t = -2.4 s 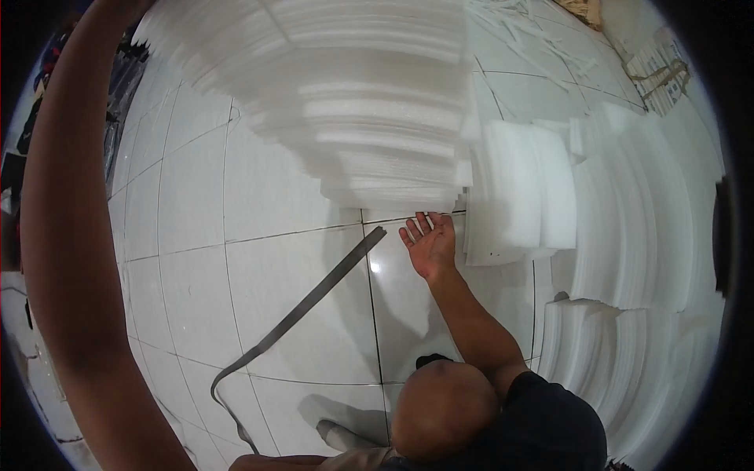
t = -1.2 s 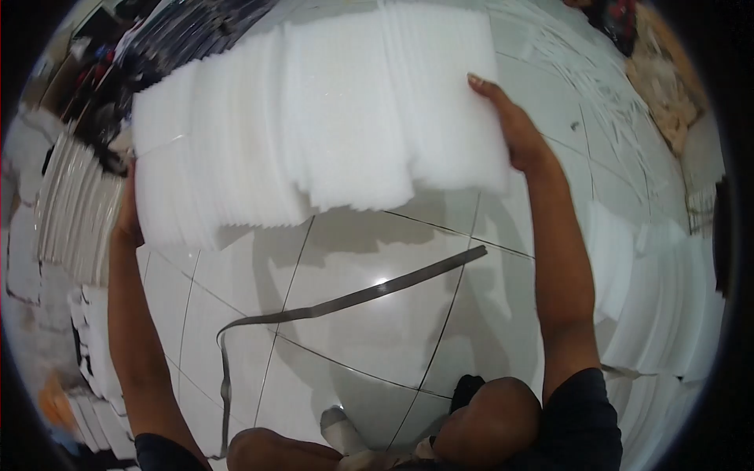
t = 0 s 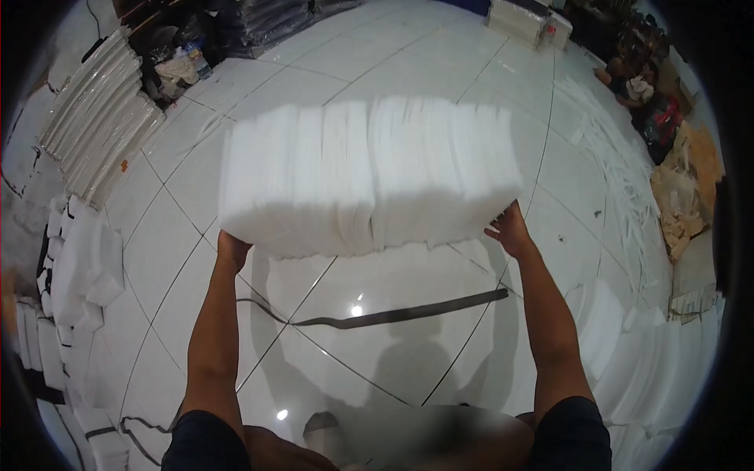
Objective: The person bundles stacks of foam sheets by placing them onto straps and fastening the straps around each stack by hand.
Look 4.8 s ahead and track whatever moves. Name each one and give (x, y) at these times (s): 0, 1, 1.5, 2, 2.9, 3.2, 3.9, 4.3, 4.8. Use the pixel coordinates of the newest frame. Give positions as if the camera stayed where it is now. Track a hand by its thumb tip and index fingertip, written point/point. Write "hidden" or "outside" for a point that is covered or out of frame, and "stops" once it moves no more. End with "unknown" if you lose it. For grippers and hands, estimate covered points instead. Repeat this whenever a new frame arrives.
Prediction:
stack of white foam sheets: (371, 174) (338, 174) (214, 323) (233, 364) (272, 411) (229, 452) (228, 398) (229, 369) (146, 397)
grey fabric strap: (383, 317) (383, 317) (383, 317) (383, 317) (434, 334) (540, 265) (264, 337) (211, 341) (65, 306)
left hand: (229, 213)/(243, 207) (110, 174)/(131, 161) unknown
right hand: (513, 192)/(494, 195) (529, 178)/(485, 176) (384, 255)/(351, 264) (335, 269)/(334, 288) (503, 320)/(508, 319) (556, 317)/(552, 282) unknown

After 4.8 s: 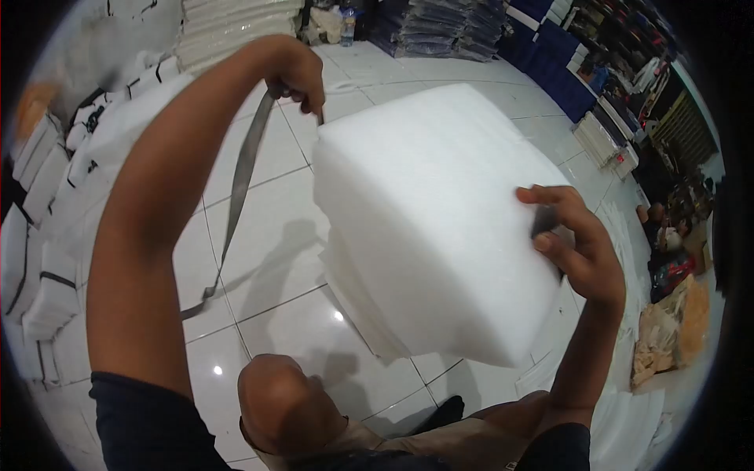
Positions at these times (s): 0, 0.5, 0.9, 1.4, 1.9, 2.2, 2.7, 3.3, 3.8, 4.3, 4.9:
stack of white foam sheets: (436, 218) (499, 249) (508, 218) (507, 230) (474, 175) (495, 145) (456, 256) (452, 257) (444, 249) (446, 253) (453, 242)
grey fabric strap: (265, 112) (580, 282) (542, 238) (553, 250) (426, 194) (417, 180) (418, 311) (417, 311) (415, 309) (411, 307) (418, 291)
long grey fabric strap: (149, 376) (266, 343) (315, 314) (399, 313) (354, 241) (374, 260) (293, 344) stops
left hand: (315, 113)/(302, 110) (516, 181)/(483, 131) (529, 134)/(525, 120) (564, 168)/(541, 150) (491, 51)/(470, 47) outside (331, 240)/(332, 238) (336, 245)/(337, 243) (335, 253)/(335, 250) (336, 255)/(336, 248) (339, 219)/(337, 216)
right hand: (538, 242)/(534, 218) (560, 215)/(551, 200) (555, 149)/(548, 141) (567, 138)/(555, 142) (641, 184)/(628, 184) (537, 237)/(532, 251) (557, 250)/(531, 252) (541, 233)/(557, 218) (503, 233)/(520, 211) (417, 236)/(431, 200) (550, 242)/(537, 255)

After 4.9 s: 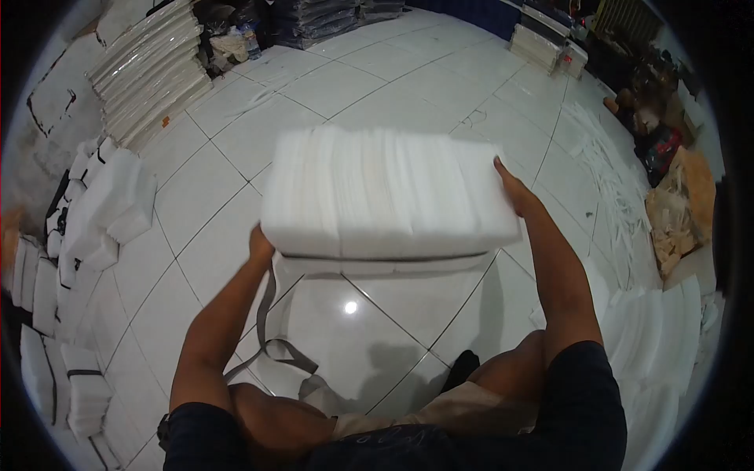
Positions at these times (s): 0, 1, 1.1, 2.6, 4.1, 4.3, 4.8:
stack of white foam sheets: (389, 198) (371, 139) (351, 137) (259, 163) (273, 157) (277, 158) (277, 151)
grey fabric strap: (377, 259) (379, 54) (356, 54) (209, 108) (293, 68) (325, 57) (294, 57)
long grey fabric strap: (277, 350) (213, 258) (209, 250) (186, 283) (171, 319) (193, 310) (238, 307)
left hand: (275, 220)/(275, 218) (329, 66)/(325, 63) (300, 69)/(299, 67) (205, 106)/(214, 115) (178, 120)/(193, 127) (183, 131)/(202, 127) (186, 105)/(194, 110)
right hand: (496, 158)/(494, 178) (509, 58)/(508, 56) (452, 49)/(452, 29) (206, 115)/(223, 100) (178, 179)/(193, 167) (182, 120)/(195, 104) (191, 98)/(186, 91)

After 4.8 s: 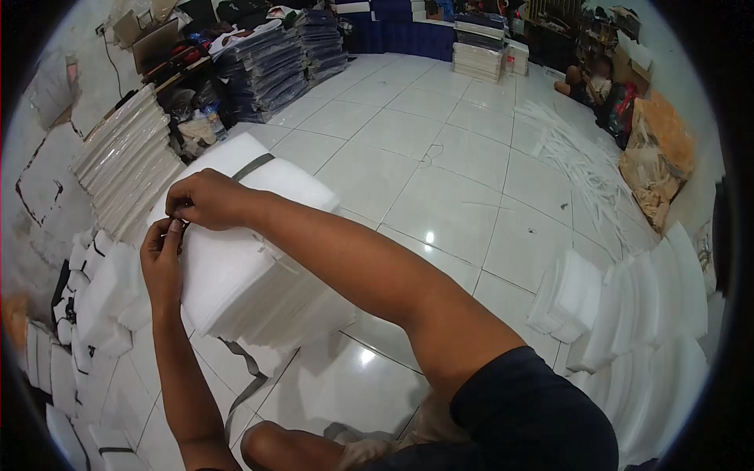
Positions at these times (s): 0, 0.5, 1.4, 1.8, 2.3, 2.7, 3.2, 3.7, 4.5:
stack of white foam sheets: (253, 247) (259, 248) (240, 257) (239, 265) (224, 289) (228, 287) (228, 276) (97, 351) (147, 408)
grey fabric strap: (247, 168) (252, 165) (219, 205) (216, 209) (188, 220) (192, 230) (161, 241) (49, 325) (111, 397)
long grey fabric strap: (250, 371) (243, 372) (219, 355) (208, 364) outside (222, 380) (259, 450) (253, 457) (286, 453)
left hand: (175, 223)/(182, 224) (183, 230)/(179, 228) (179, 238)/(182, 248) (174, 241)/(172, 240) (134, 229)/(131, 230) (142, 362)/(140, 368) outside outside outside
right hand: (178, 219)/(173, 212) (190, 232)/(189, 219) (208, 210)/(219, 203) (197, 227)/(205, 213) (154, 248)/(170, 247) (176, 223)/(192, 221) (120, 226)/(128, 206) (29, 300)/(30, 297) (221, 406)/(221, 394)

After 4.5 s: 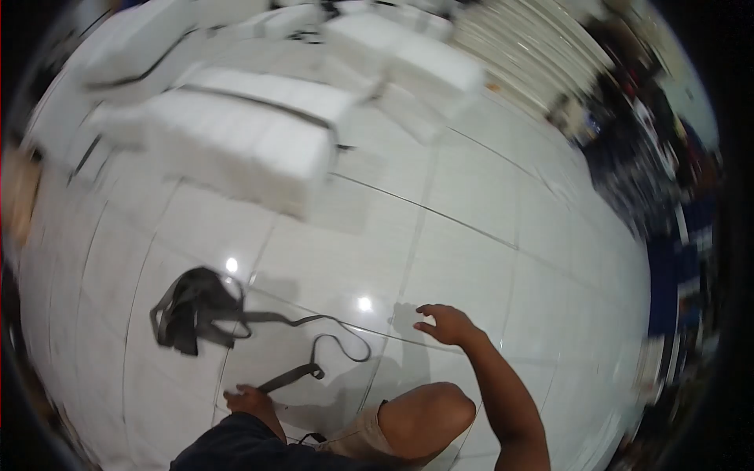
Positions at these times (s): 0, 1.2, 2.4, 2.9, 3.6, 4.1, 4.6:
long grey fabric strap: (318, 347) (459, 354) (489, 424) (500, 383) (472, 372) (484, 401) (464, 375)
left hand: (243, 389)/(229, 389) (524, 406)/(521, 400) (542, 460)/(553, 463) (519, 264)/(515, 260) (435, 228)/(453, 210) (471, 364)/(486, 354) (483, 341)/(495, 333)
right hand: (418, 327)/(422, 312) (492, 469)/(505, 453) (532, 461)/(547, 450) outside outside/(508, 470) outside outside

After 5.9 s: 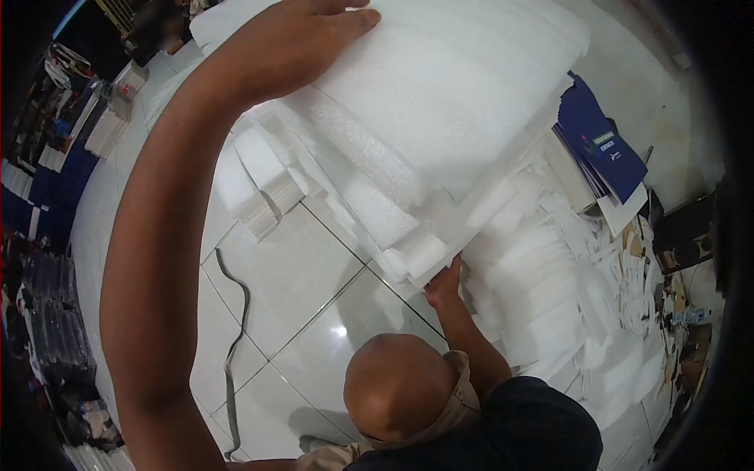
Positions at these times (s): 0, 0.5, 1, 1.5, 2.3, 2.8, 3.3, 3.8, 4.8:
uneven stack of white foam sheets: (424, 118) (419, 140) (420, 139) (426, 131) (315, 222) (144, 346) (120, 428) (153, 387) (156, 380)
left hand: (377, 9)/(344, 8) (352, 33)/(322, 41) (319, 51)/(302, 43) (334, 59)/(308, 39) (54, 362)/(77, 242) unknown
right hand: (459, 248)/(432, 250) (453, 237)/(433, 229) (448, 237)/(426, 230) (443, 231)/(421, 226) (500, 303)/(479, 296) (344, 311)/(331, 300) (88, 343)/(106, 326) (123, 313)/(141, 296) (153, 303)/(162, 305)

